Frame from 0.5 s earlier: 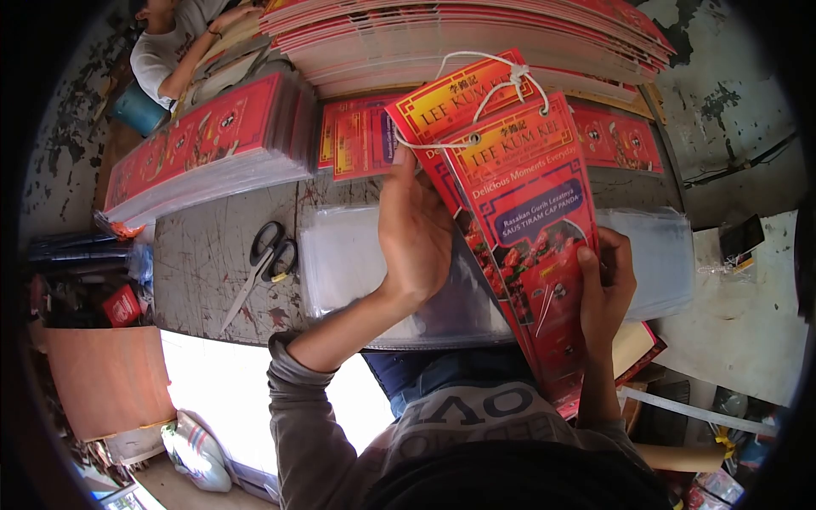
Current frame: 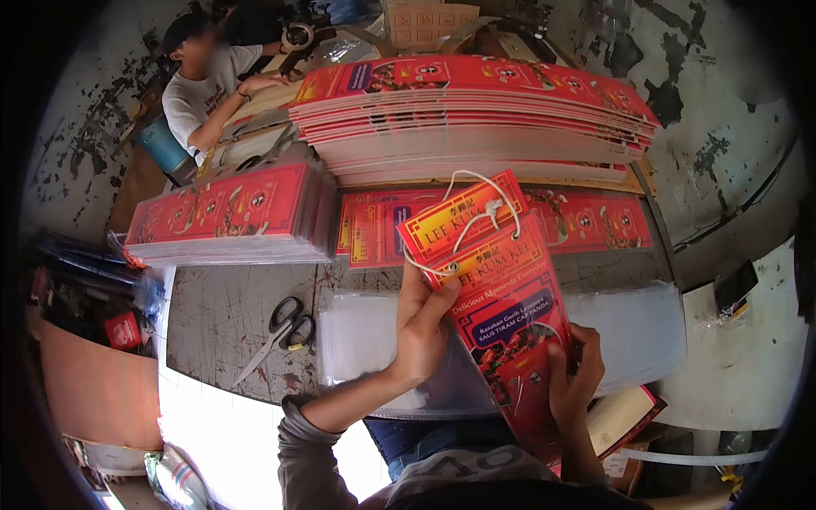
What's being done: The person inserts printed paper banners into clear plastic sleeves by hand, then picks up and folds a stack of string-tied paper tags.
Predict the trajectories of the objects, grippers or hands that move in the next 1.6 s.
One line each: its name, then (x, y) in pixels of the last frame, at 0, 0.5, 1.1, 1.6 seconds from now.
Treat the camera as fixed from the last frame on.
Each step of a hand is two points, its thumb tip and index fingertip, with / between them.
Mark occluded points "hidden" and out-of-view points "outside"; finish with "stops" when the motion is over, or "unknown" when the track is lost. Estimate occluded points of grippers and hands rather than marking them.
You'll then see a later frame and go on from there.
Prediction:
bunch of red string-tied paper tags: (502, 312) (482, 316) stops
left hand: (453, 280)/(435, 226) (431, 297)/(441, 253) (410, 322)/(444, 244) (414, 315)/(438, 264)
right hand: (551, 344)/(567, 330) (534, 356)/(553, 314) (525, 365)/(520, 333) (546, 347)/(543, 309)

